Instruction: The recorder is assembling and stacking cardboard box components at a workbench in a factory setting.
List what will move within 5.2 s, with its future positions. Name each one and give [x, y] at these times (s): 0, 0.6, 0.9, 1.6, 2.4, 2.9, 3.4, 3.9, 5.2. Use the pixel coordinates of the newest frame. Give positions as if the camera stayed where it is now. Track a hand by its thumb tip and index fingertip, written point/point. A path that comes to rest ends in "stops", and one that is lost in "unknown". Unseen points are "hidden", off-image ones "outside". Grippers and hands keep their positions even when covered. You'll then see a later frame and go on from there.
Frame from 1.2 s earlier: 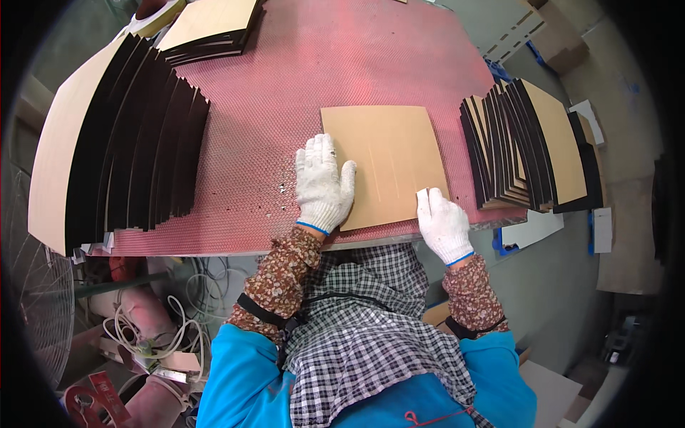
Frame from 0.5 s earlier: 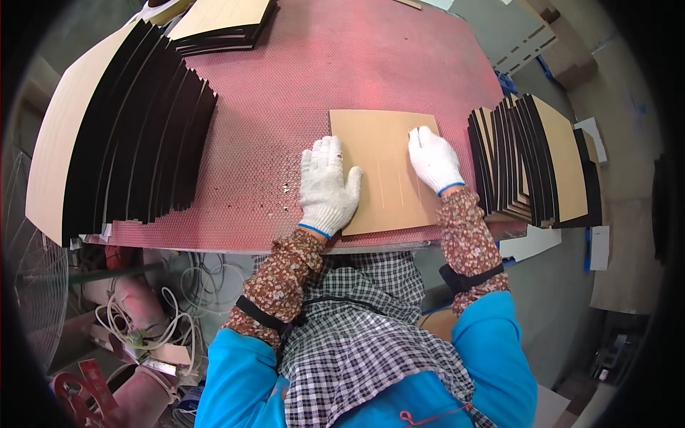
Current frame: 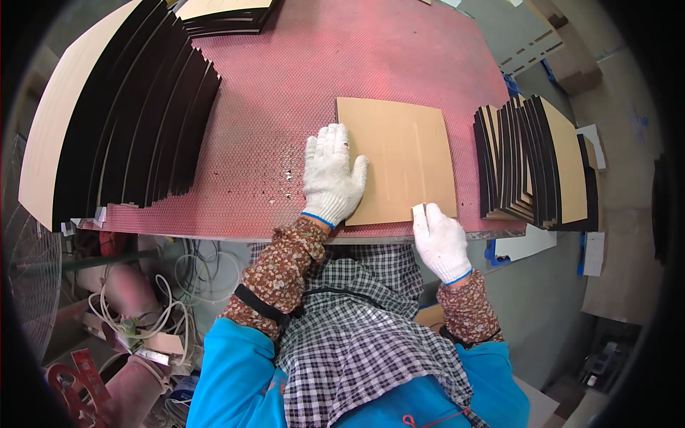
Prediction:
tan grooved board with dark edges: [395, 160] [395, 160] [395, 160] [395, 160] [395, 160] [400, 163] [366, 149] [54, 150] [58, 100]
small white sanding block: [420, 209] [404, 116] [412, 151] [396, 173] [395, 178] [447, 198] [446, 210] [156, 277] [412, 204]
right hand: [418, 212]/[425, 216] [403, 125]/[409, 126] [408, 160]/[413, 160] [393, 184]/[397, 180] [391, 189]/[397, 189] [449, 197]/[450, 206] [456, 204]/[437, 198] [147, 267]/[134, 204] [408, 216]/[410, 199]

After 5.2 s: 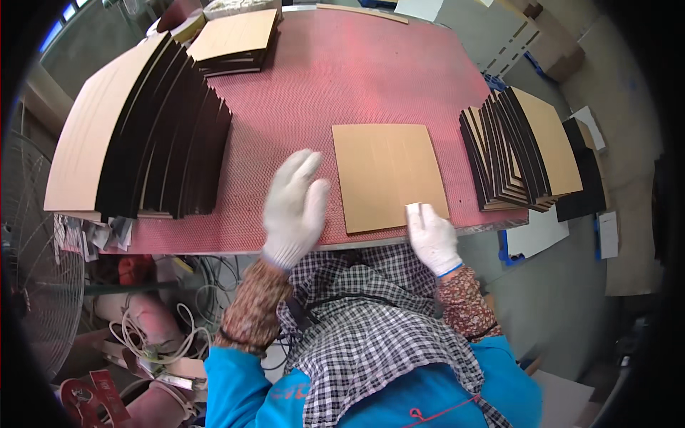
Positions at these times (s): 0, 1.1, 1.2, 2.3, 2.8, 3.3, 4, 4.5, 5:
tan grooved board with dark edges: [389, 177] [389, 177] [389, 177] [389, 177] [389, 177] [389, 177] [389, 177] [386, 175] [368, 171]
small white sanding block: [414, 209] [407, 138] [406, 138] [392, 137] [410, 214] [387, 174] [392, 200] [423, 196] [441, 205]
left hand: [316, 186]/[310, 156] [359, 180]/[336, 155] [359, 180]/[336, 155] unknown
right hand: [412, 220]/[411, 204] [405, 143]/[412, 145] [405, 144]/[413, 146] [393, 144]/[397, 144] [410, 221]/[414, 221] [386, 184]/[391, 183] [390, 208]/[398, 209] [425, 194]/[428, 205] [451, 198]/[433, 195]

